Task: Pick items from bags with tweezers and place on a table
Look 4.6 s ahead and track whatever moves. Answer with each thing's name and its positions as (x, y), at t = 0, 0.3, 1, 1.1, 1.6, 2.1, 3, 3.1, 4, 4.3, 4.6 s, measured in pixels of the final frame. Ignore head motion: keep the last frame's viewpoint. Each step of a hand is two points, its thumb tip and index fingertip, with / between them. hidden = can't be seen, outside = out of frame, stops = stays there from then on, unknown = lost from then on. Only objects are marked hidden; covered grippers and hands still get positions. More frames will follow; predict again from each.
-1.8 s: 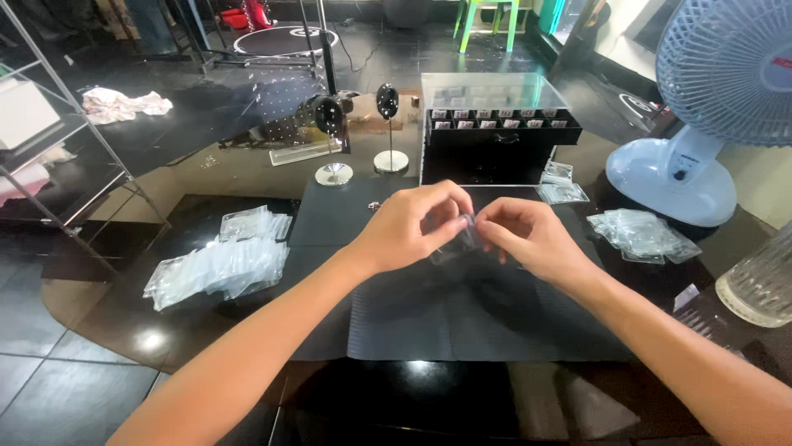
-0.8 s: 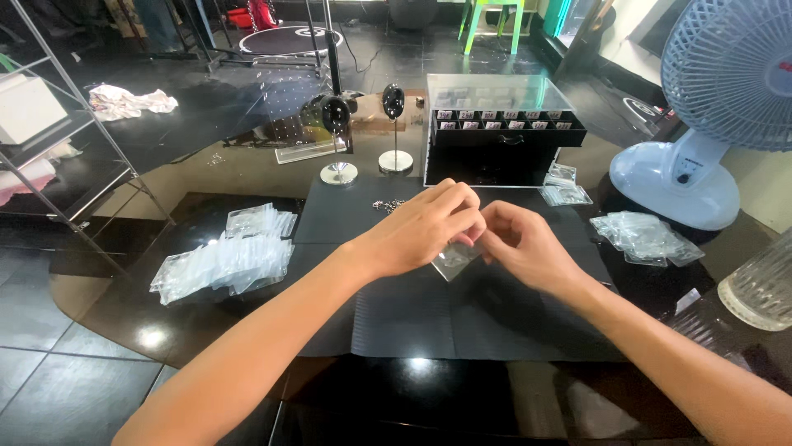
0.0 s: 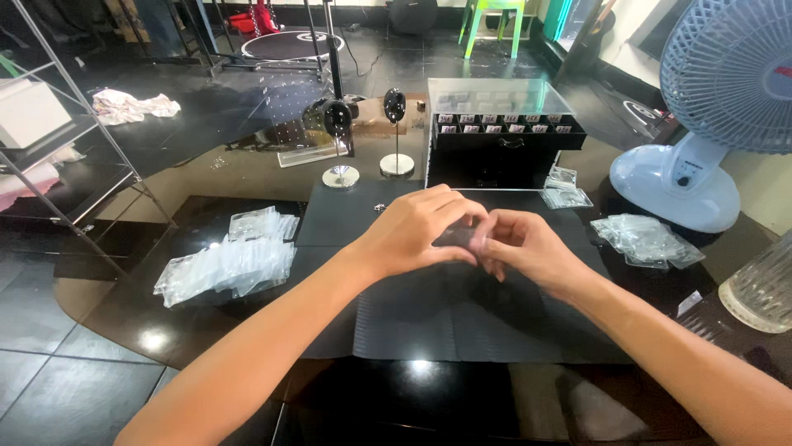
small clear zip bag: (460, 238) (470, 233) (466, 223) (457, 215) (470, 221) (470, 217) (473, 226) stops
metal tweezers: (564, 277) (564, 277) (564, 277) (564, 277) (569, 278) (541, 228) (529, 222) (524, 222) (514, 219) (506, 224) (506, 222)
left hand: (479, 265)/(479, 218) (480, 246)/(485, 215) (474, 229)/(471, 211) (465, 217)/(470, 201) (477, 226)/(483, 205) (475, 222)/(479, 198) (470, 231)/(486, 207) (472, 233)/(487, 209) stops
right hand: (474, 250)/(474, 248) (480, 238)/(482, 242) (493, 232)/(486, 226) (525, 238)/(528, 237) (550, 285)/(562, 275) (538, 236)/(532, 231) (518, 224)/(513, 220) (516, 224)/(506, 220) (507, 221)/(508, 212) (502, 225)/(501, 217) (505, 219)/(504, 215)

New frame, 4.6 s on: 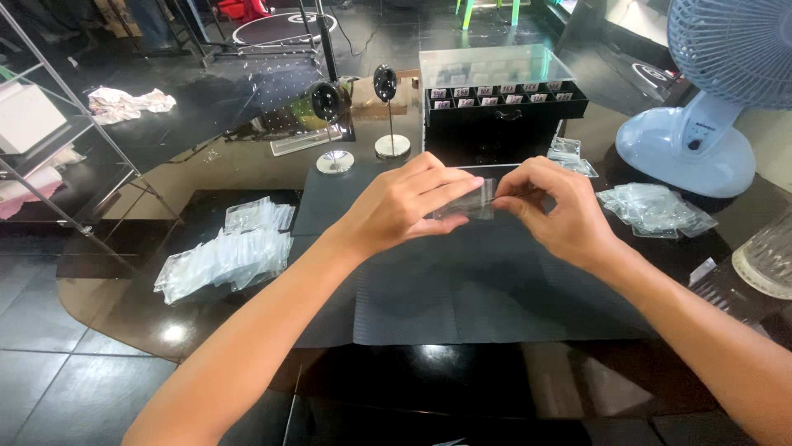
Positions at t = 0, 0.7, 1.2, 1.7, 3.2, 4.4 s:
small clear zip bag: (467, 202) (383, 136) (367, 130) (417, 172) (472, 215) (473, 214)
metal tweezers: (501, 198) (469, 181) (445, 178) (548, 252) hidden hidden
left hand: (468, 216)/(478, 183) (394, 151)/(392, 122) (371, 139)/(370, 120) (423, 181)/(427, 159) (465, 194)/(465, 193) (468, 200)/(468, 198)
right hand: (501, 196)/(499, 191) (482, 181)/(483, 176) (451, 177)/(456, 178) (558, 252)/(561, 253) (485, 198)/(484, 202) (485, 199)/(483, 202)

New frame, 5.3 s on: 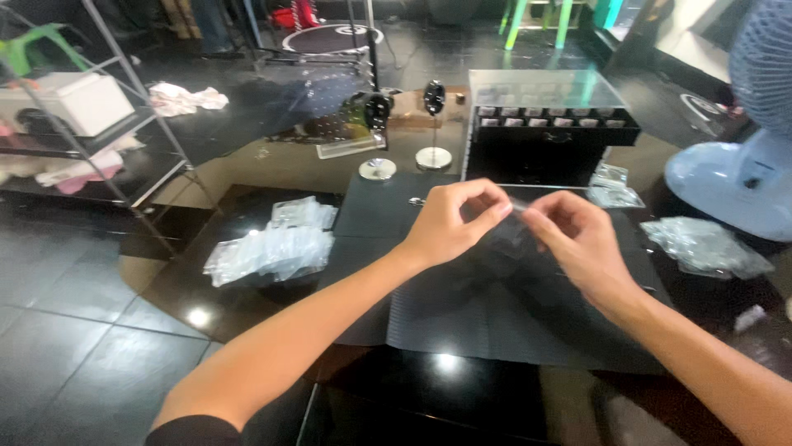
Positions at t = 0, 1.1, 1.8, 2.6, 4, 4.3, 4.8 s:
small clear zip bag: hidden hidden hidden (548, 228) (487, 258) (500, 237) (509, 237)
left hand: (507, 204)/(511, 209) (318, 187)/(322, 193) (461, 239)/(457, 240) (533, 215)/(532, 205) (513, 243)/(498, 229) (520, 274)/(521, 209) (520, 259)/(535, 217)
right hand: (529, 214)/(527, 219) (568, 198)/(561, 211) (717, 229)/(700, 206) (579, 213)/(565, 209) (509, 246)/(508, 249) (519, 240)/(516, 241) (521, 240)/(534, 245)

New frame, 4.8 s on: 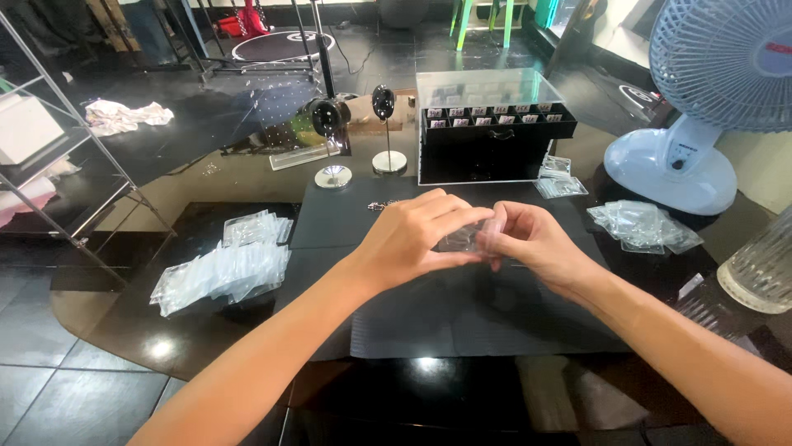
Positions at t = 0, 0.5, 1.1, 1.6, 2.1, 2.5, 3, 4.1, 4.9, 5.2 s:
small clear zip bag: (465, 237) (468, 223) (455, 222) (454, 220) (459, 224) (467, 231) (465, 232) (381, 152) (430, 196) (444, 216)
metal tweezers: (557, 266) (557, 266) (551, 258) (521, 221) (512, 221) (509, 227) (501, 229) (427, 199) (548, 268) (538, 287)
left hand: (477, 258)/(487, 216) (472, 236)/(478, 200) (458, 230)/(465, 201) (459, 233)/(461, 198) (461, 237)/(468, 202) (461, 244)/(474, 207) (456, 243)/(474, 212) (390, 171)/(384, 138) (442, 209)/(435, 173) (464, 237)/(450, 202)
right hand: (478, 238)/(490, 242) (508, 211)/(500, 216) (557, 261)/(558, 262) (531, 231)/(530, 229) (520, 223)/(513, 220) (507, 229)/(496, 219) (505, 235)/(494, 229) (447, 198)/(444, 195) (574, 269)/(572, 267) (472, 215)/(467, 194)

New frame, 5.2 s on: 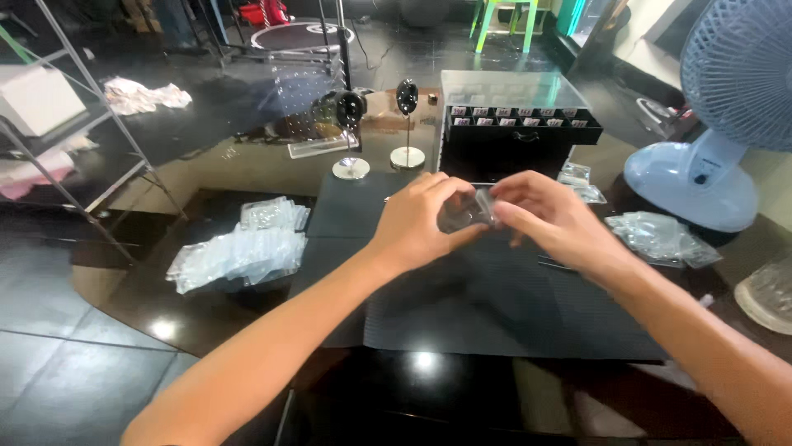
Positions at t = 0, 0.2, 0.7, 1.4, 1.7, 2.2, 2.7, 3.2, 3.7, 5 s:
small clear zip bag: (467, 211) (464, 214) (484, 238) (482, 237) (483, 244) (482, 244) (481, 239) (485, 240) (467, 211) hidden
left hand: (486, 233)/(473, 197) (487, 235)/(473, 203) (487, 223)/(487, 224) (489, 224)/(487, 222) (485, 224)/(488, 224) (488, 226)/(487, 223) (484, 217)/(486, 212) (483, 213)/(485, 213) (457, 190)/(470, 184) (444, 215)/(433, 217)
right hand: (496, 212)/(491, 191) (481, 212)/(480, 200) (492, 227)/(492, 228) (497, 223)/(490, 226) (494, 224)/(489, 228) (496, 222)/(491, 226) (499, 219)/(496, 221) (503, 215)/(498, 218) (506, 216)/(498, 212) (653, 221)/(648, 216)

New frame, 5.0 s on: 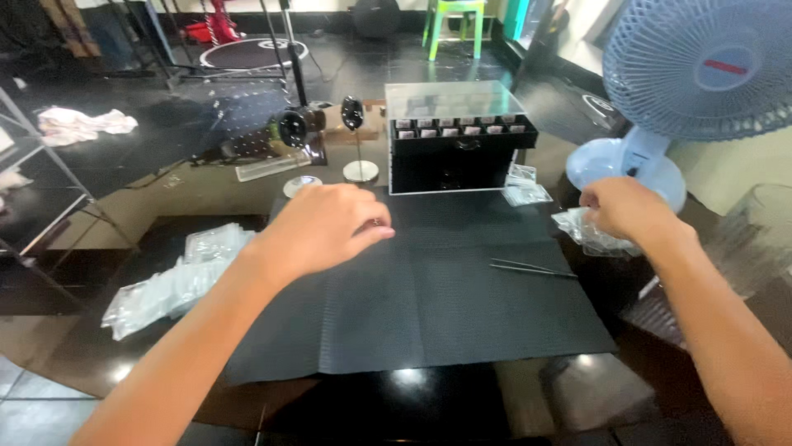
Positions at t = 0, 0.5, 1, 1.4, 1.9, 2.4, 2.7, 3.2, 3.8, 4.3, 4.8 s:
small clear zip bag: hidden hidden hidden (434, 236) (424, 248) (428, 254) (426, 254) (425, 269) (439, 248) (443, 224) (394, 174)
left hand: (388, 230)/(379, 232) (403, 241)/(398, 249) (409, 234)/(407, 241) (446, 217)/(443, 198) (437, 233)/(437, 216) (439, 241)/(443, 237) (438, 239)/(443, 232) (446, 254)/(438, 250) (450, 264)/(450, 231) (438, 232)/(439, 219) (389, 178)/(390, 163)
right hand: (591, 216)/(587, 211) (605, 207)/(592, 206) (591, 180)/(578, 179) (448, 211)/(440, 202) (447, 237)/(445, 257) (448, 244)/(445, 263) (447, 235)/(445, 258) (447, 249)/(445, 260) (442, 253)/(451, 259) (465, 219)/(454, 232) (544, 275)/(544, 269)

